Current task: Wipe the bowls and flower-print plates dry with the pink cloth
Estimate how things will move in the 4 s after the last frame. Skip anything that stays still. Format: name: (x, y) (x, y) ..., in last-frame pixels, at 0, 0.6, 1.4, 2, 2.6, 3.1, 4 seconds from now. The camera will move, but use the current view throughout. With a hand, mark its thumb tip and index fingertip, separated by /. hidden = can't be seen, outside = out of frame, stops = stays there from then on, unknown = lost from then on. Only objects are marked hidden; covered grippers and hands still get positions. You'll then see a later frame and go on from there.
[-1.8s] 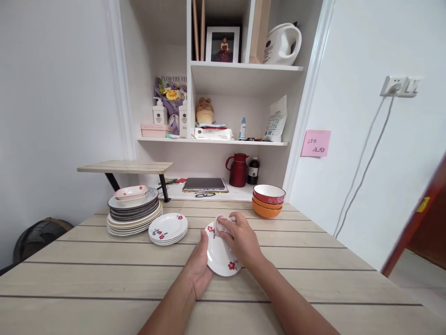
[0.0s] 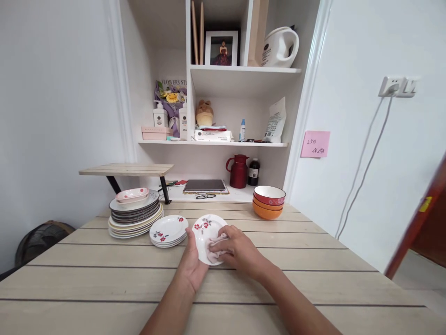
white flower-print plate: (211, 239) (229, 255) (222, 248) (209, 237) (221, 248) (209, 234) (229, 255)
pink cloth: (216, 248) (225, 229) (226, 227) (211, 242) (218, 250) (233, 245) (222, 231)
left hand: (193, 227)/(212, 222) (212, 232)/(227, 231) (210, 230)/(220, 228) (195, 227)/(209, 221) (206, 230)/(224, 229) (191, 227)/(201, 220) (215, 235)/(226, 230)
right hand: (220, 256)/(209, 252) (225, 234)/(219, 224) (228, 231)/(222, 222) (226, 253)/(210, 233) (219, 242)/(206, 236) (233, 231)/(223, 225) (229, 231)/(219, 223)

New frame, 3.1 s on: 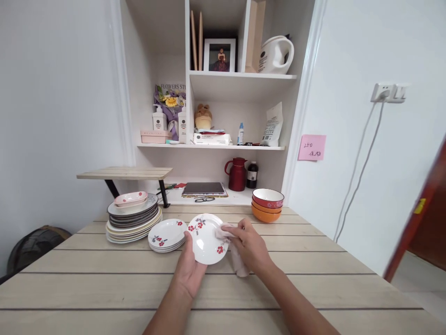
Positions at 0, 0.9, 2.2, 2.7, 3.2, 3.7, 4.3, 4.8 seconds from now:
white flower-print plate: (208, 238) (228, 260) (206, 239) (222, 252) (202, 237) (218, 249) (222, 256) (207, 241)
pink cloth: (232, 249) (221, 235) (220, 257) (223, 248) (217, 262) (230, 253) (222, 261) (220, 282)
left hand: (190, 231)/(200, 224) (214, 239)/(225, 234) (190, 231)/(201, 223) (210, 236)/(223, 231) (184, 231)/(199, 222) (204, 235)/(217, 229) (206, 235)/(226, 234) (190, 231)/(209, 227)
right hand: (232, 235)/(222, 229) (228, 235)/(219, 228) (224, 254)/(214, 255) (225, 240)/(215, 235) (217, 259)/(207, 254) (228, 236)/(221, 228) (220, 243)/(212, 234) (212, 263)/(202, 253)

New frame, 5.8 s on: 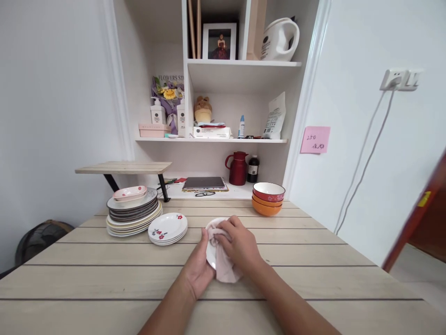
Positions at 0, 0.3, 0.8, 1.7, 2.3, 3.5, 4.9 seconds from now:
white flower-print plate: (222, 244) (212, 236) (224, 244) (225, 252) (220, 244) (221, 243) (212, 238)
pink cloth: (224, 257) (227, 249) (221, 264) (220, 243) (229, 246) (228, 228) (218, 238)
left hand: (210, 229)/(226, 229) (198, 226)/(210, 219) (208, 228)/(226, 232) (208, 229)/(228, 226) (210, 230)/(217, 223) (211, 230)/(219, 222) (200, 226)/(211, 222)
right hand: (219, 235)/(217, 232) (224, 231)/(222, 226) (217, 241)/(212, 239) (221, 229)/(213, 223) (229, 232)/(222, 227) (239, 222)/(233, 218) (225, 239)/(216, 230)

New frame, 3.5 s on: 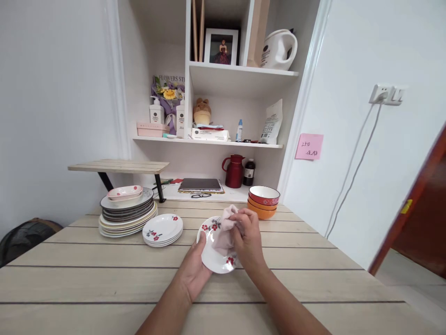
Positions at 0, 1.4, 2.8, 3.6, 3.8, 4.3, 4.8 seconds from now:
white flower-print plate: (217, 246) (208, 240) (215, 248) (212, 244) (200, 234) (215, 249) (203, 237)
pink cloth: (225, 230) (214, 240) (212, 235) (213, 236) (207, 247) (213, 236) (205, 250)
left hand: (208, 232)/(216, 224) (196, 228)/(208, 224) (200, 228)/(217, 225) (195, 227)/(213, 223) (182, 224)/(199, 218) (200, 228)/(219, 225) (186, 225)/(204, 221)
right hand: (236, 224)/(231, 221) (221, 241)/(213, 232) (217, 238)/(211, 226) (218, 239)/(213, 225) (213, 249)/(207, 238) (218, 239)/(213, 223) (210, 253)/(202, 240)

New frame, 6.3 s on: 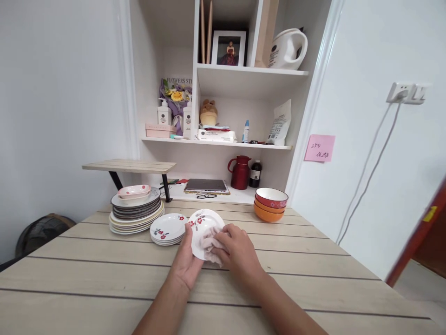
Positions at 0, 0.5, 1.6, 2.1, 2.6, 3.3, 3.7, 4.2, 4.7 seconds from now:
white flower-print plate: (207, 234) (216, 242) (210, 235) (210, 237) (219, 245) (223, 249) (213, 239) (221, 247) (205, 233)
pink cloth: (211, 245) (219, 237) (207, 250) (218, 241) (212, 239) (212, 243) (218, 239) (213, 239) (212, 240)
left hand: (192, 223)/(208, 219) (202, 227)/(215, 222) (198, 226)/(209, 221) (197, 225)/(207, 218) (204, 228)/(222, 226) (203, 228)/(225, 228) (195, 226)/(213, 220) (203, 228)/(223, 226) (185, 224)/(202, 216)
right hand: (215, 248)/(216, 246) (224, 238)/(219, 229) (214, 253)/(205, 242) (223, 241)/(218, 233) (216, 242)/(210, 232) (216, 246)/(207, 231) (223, 240)/(219, 229) (215, 243)/(209, 227) (215, 248)/(210, 230)

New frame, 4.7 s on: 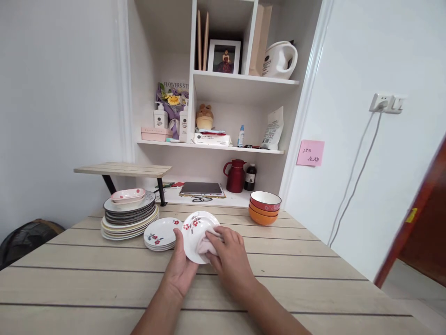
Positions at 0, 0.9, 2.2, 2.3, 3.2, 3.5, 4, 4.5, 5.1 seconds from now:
white flower-print plate: (200, 237) (209, 242) (219, 240) (216, 246) (216, 243) (212, 242) (221, 238) (218, 242) (215, 245)
pink cloth: (206, 245) (201, 254) (208, 238) (210, 243) (219, 247) (226, 258) (224, 249) (218, 251) (213, 248)
left hand: (179, 229)/(197, 220) (193, 231)/(209, 226) (192, 242)/(187, 220) (195, 247)/(203, 226) (212, 251)/(215, 231) (219, 256)/(230, 239) (219, 257)/(225, 238) (212, 251)/(213, 229) (206, 246)/(203, 225)
right hand: (209, 252)/(204, 234) (204, 255)/(196, 234) (228, 232)/(213, 231) (226, 234)/(211, 233) (230, 231)/(212, 230) (230, 231)/(211, 233) (238, 228)/(214, 231) (234, 229)/(212, 229) (229, 231)/(209, 231)

